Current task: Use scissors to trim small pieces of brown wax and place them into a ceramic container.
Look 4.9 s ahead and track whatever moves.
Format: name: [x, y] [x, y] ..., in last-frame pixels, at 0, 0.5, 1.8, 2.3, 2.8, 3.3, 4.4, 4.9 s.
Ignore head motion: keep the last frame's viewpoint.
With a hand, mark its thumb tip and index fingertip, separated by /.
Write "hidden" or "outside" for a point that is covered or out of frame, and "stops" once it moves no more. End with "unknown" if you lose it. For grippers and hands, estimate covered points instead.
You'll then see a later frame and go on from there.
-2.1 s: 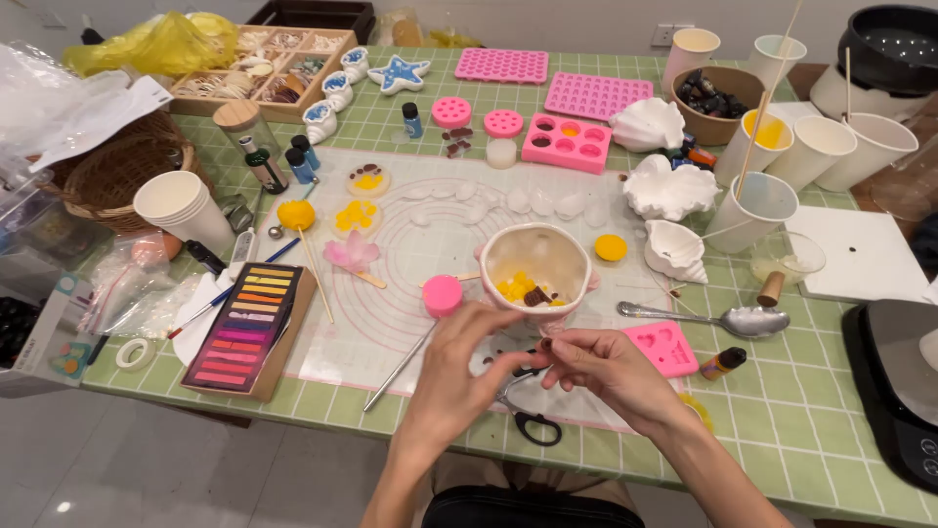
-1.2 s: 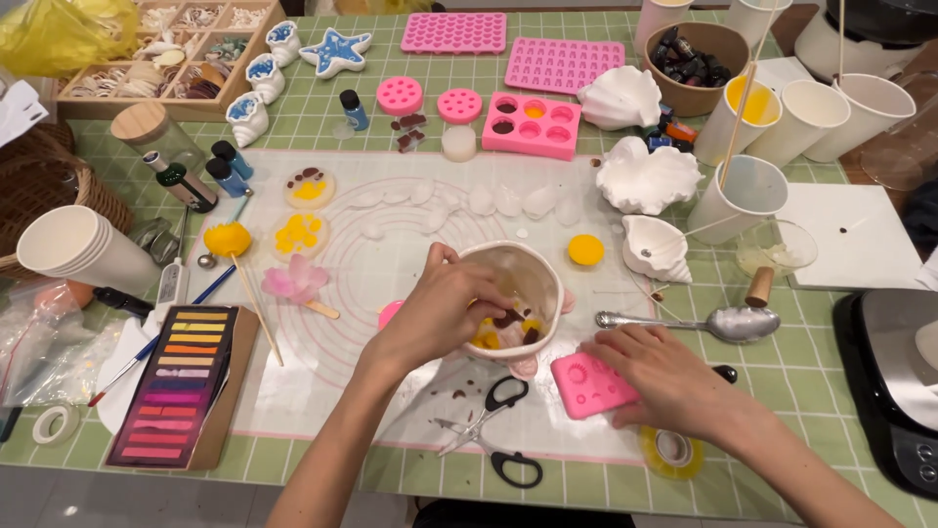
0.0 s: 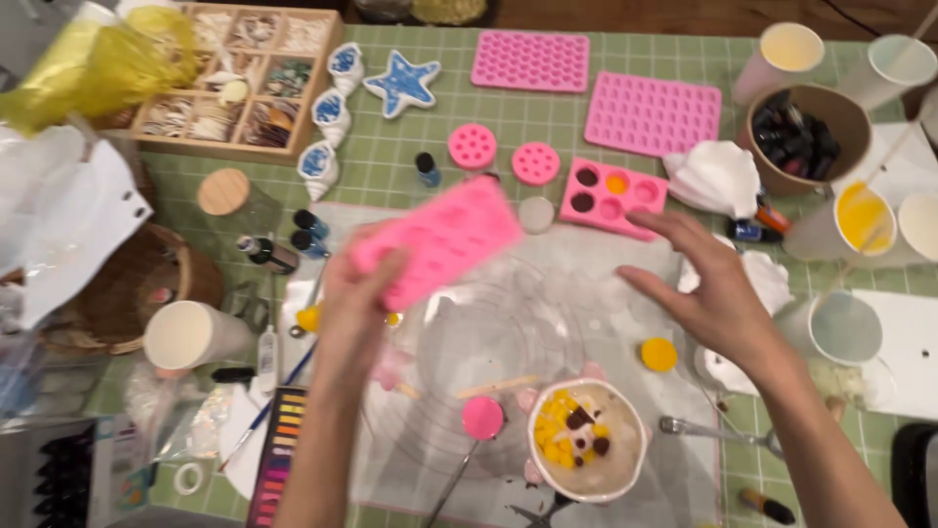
pink rectangular silicone mold: [437, 242] [399, 200] [527, 272] stops
ceramic container with pink roses: [586, 437] [586, 437] [586, 437] [663, 520] [647, 504] [643, 338] stops
large flat brown wax piece: [525, 232] [525, 232] [525, 232] [525, 232] hidden hidden hidden [527, 268]
clear plastic square with brown wax bits: [498, 208] [498, 208] [498, 208] [498, 208] hidden hidden hidden [525, 273]
left hand: [404, 252]/[403, 225] [389, 216]/[379, 207] [466, 274]/[454, 244] [530, 284]/[526, 261] [511, 272]/[517, 247] [499, 256]/[508, 236] [487, 262]/[491, 241] [481, 254]/[478, 237]
right hand: [624, 279]/[631, 218] [620, 310]/[621, 304] [637, 365]/[626, 351] [634, 486]/[606, 460] [655, 471]/[615, 443] [642, 435]/[637, 377] [671, 443]/[659, 411] [685, 439]/[668, 416]

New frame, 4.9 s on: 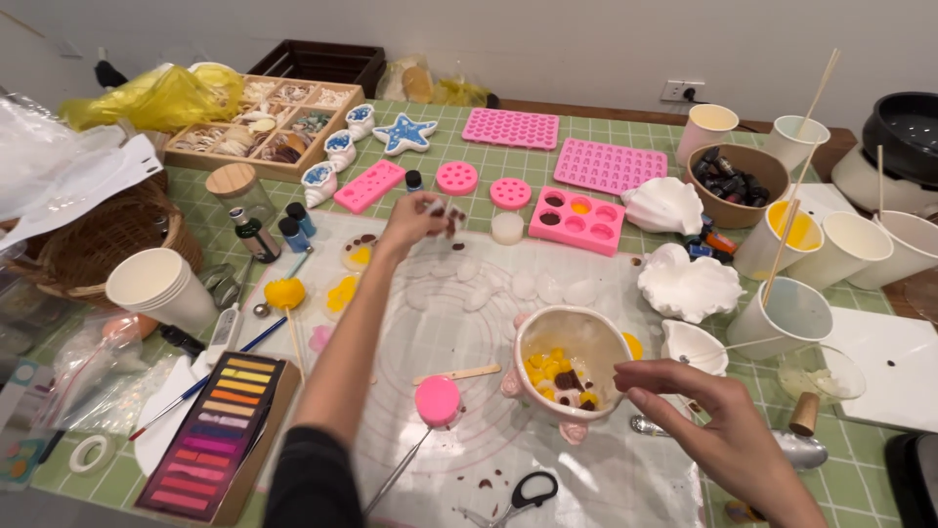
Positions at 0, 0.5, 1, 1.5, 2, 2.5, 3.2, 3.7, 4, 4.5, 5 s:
large flat brown wax piece: [441, 214] [460, 282] [566, 397] [580, 408] [571, 410] [575, 411] [571, 412] [552, 407] [539, 404] [517, 399] [491, 404]
clear plastic square with brown wax bits: [451, 224] [453, 271] stops
clear plastic backing square: hidden hidden [559, 391] [566, 393] [573, 396] [577, 396] [574, 392] [582, 394] [581, 391] [611, 388] [611, 388]
left hand: [441, 217]/[439, 200] [467, 287]/[468, 273] [550, 386]/[542, 345] [550, 402]/[555, 385] [562, 410]/[559, 380] [568, 410]/[559, 380] [571, 406]/[559, 376] [578, 405]/[565, 369] [562, 393]/[552, 363] [497, 373]/[500, 343] [476, 372]/[480, 354]
right hand: [638, 400]/[622, 377] [577, 429]/[562, 415] [591, 384]/[567, 373] [590, 397]/[575, 383] [590, 399]/[577, 386] [586, 404]/[576, 393] [582, 397]/[578, 386] [587, 394]/[586, 382] [590, 392]/[591, 378] [619, 378]/[631, 344] [541, 444]/[538, 400]

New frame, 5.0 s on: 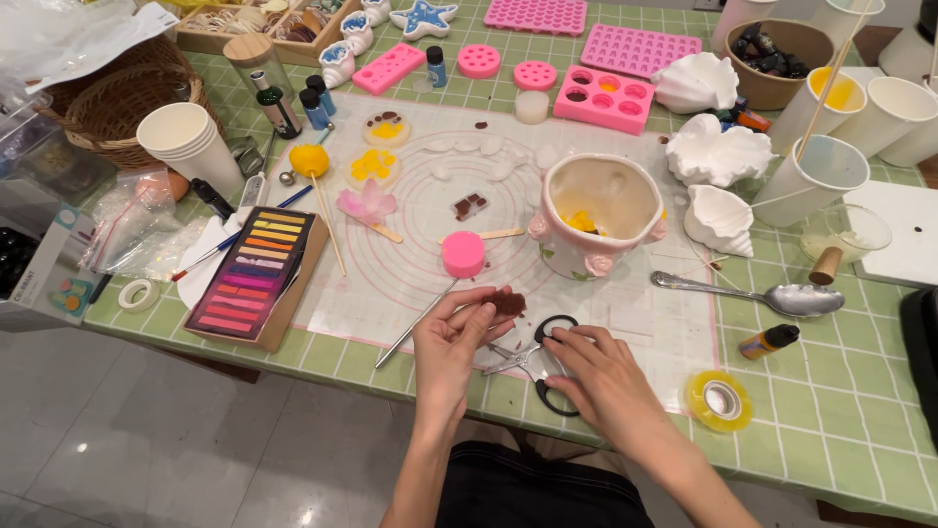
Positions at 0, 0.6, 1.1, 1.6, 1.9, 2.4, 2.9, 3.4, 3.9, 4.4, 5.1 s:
black-handled scissors: [536, 362] [551, 368] [593, 349] [600, 387] [602, 383] [600, 379] [600, 382] [600, 383] [601, 391] [597, 384] [597, 380]
large flat brown wax piece: [506, 302] [500, 294] [508, 280] [564, 296] [566, 296] [569, 294] [572, 297] [571, 298] [561, 291] [568, 295] [568, 294]
left hand: [490, 305]/[494, 289] [482, 296]/[485, 281] [486, 288]/[490, 269] [546, 304]/[538, 299] [553, 303]/[544, 303] [553, 299]/[543, 299] [556, 303]/[545, 305] [555, 302]/[548, 304] [546, 296]/[538, 299] [553, 302]/[546, 303] [554, 302]/[547, 303]
right hand: [552, 385]/[551, 342] [575, 381]/[575, 353] [604, 374]/[595, 344] [582, 410]/[591, 425] [582, 405]/[593, 426] [579, 402]/[586, 420] [575, 403]/[591, 427] [576, 400]/[586, 424] [582, 410]/[601, 438] [573, 405]/[582, 421] [575, 398]/[590, 425]

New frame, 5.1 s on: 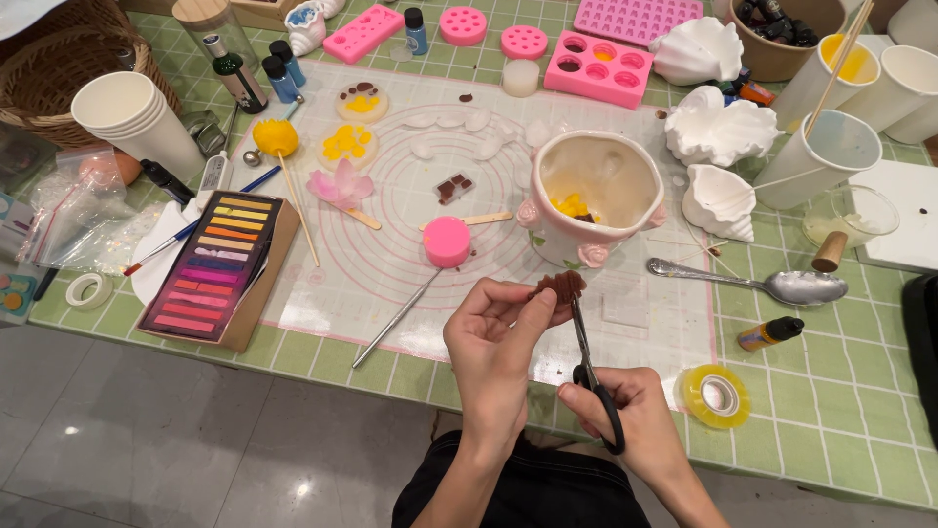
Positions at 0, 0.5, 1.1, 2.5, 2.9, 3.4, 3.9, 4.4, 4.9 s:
black-handled scissors: [589, 374] [590, 375] [601, 389] [602, 380] [598, 375] [654, 365] [652, 379] [658, 355] [673, 337]
large flat brown wax piece: [560, 287] [559, 287] [553, 290] [563, 296] [556, 289] [500, 283] stops
small brown wax piece: hidden hidden hidden hidden hidden [564, 299] [579, 323] [598, 354] [593, 335]
left hand: [545, 296]/[536, 298] [542, 295]/[533, 299] [532, 271]/[534, 255] [560, 282]/[562, 272] [545, 276]/[549, 267] [509, 285]/[499, 270] [554, 329]/[563, 324] [592, 360]/[594, 351] [590, 347]/[592, 337]
right hand: [565, 391]/[581, 419] [561, 388]/[588, 422] [584, 416]/[609, 437] [583, 399]/[622, 433] [576, 392]/[619, 431] [627, 379]/[645, 418] [624, 390]/[636, 429] [611, 363]/[592, 362] [621, 357]/[609, 360]

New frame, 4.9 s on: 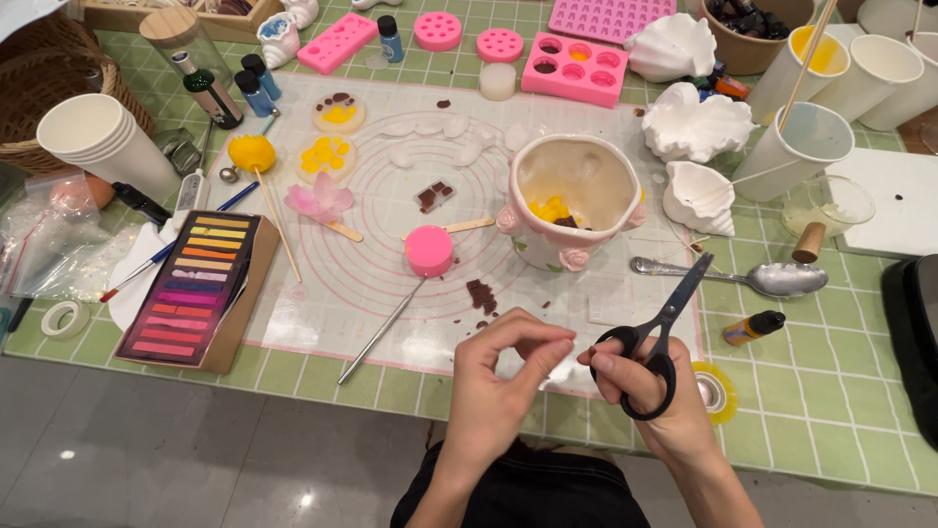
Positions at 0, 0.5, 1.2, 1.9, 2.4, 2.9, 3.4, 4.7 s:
black-handled scissors: [654, 336] [630, 330] [662, 311] [685, 309] [682, 305] [684, 302] [681, 303] [609, 357]
small brown wax piece: [573, 340] [578, 354] [595, 330] [609, 327] [601, 319] [609, 316] [611, 317] [581, 289]
left hand: [571, 352]/[573, 342] [575, 356]/[577, 353] [566, 310]/[581, 316] [595, 324]/[605, 322] [590, 316]/[597, 314] [604, 319]/[606, 316] [605, 324]/[609, 317] [566, 288]/[572, 280]
right hand: [604, 358]/[593, 362] [588, 352]/[589, 376] [611, 328]/[599, 343] [621, 329]/[608, 338] [616, 328]/[606, 332] [617, 329]/[610, 325] [615, 334]/[611, 326] [582, 385]/[595, 402]

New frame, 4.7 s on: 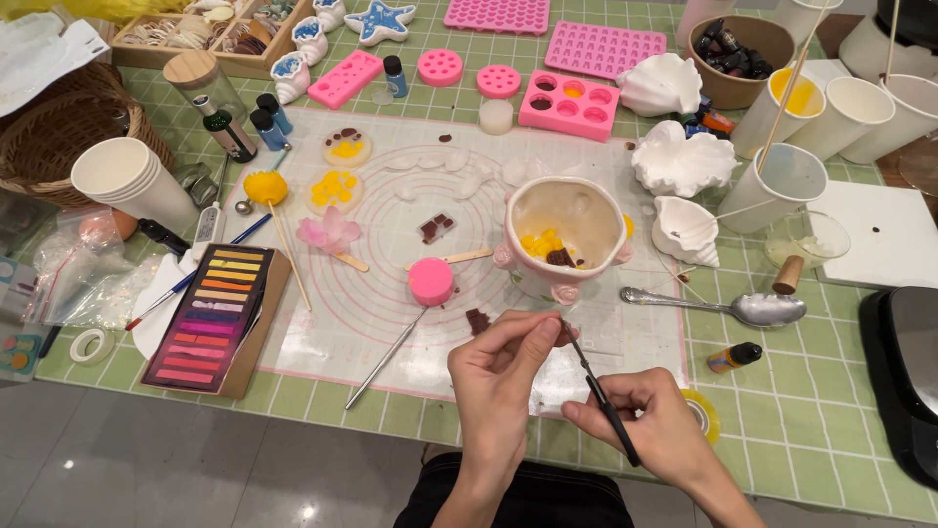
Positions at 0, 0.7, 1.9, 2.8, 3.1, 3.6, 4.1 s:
black-handled scissors: [596, 386] [596, 385] [653, 339] [663, 346] [596, 414] stops
small brown wax piece: [566, 329] [565, 327] [599, 375] [584, 371] [570, 355] stops
left hand: [553, 327]/[559, 319] [554, 326]/[562, 320] [587, 377]/[600, 354] [577, 372]/[574, 364] [561, 358]/[558, 347] stops
right hand: [571, 412]/[584, 428] [571, 405]/[594, 432] [614, 364]/[643, 405] [617, 368]/[604, 388] [569, 440]/[588, 461] [565, 444]/[598, 473] [567, 446]/[594, 475]

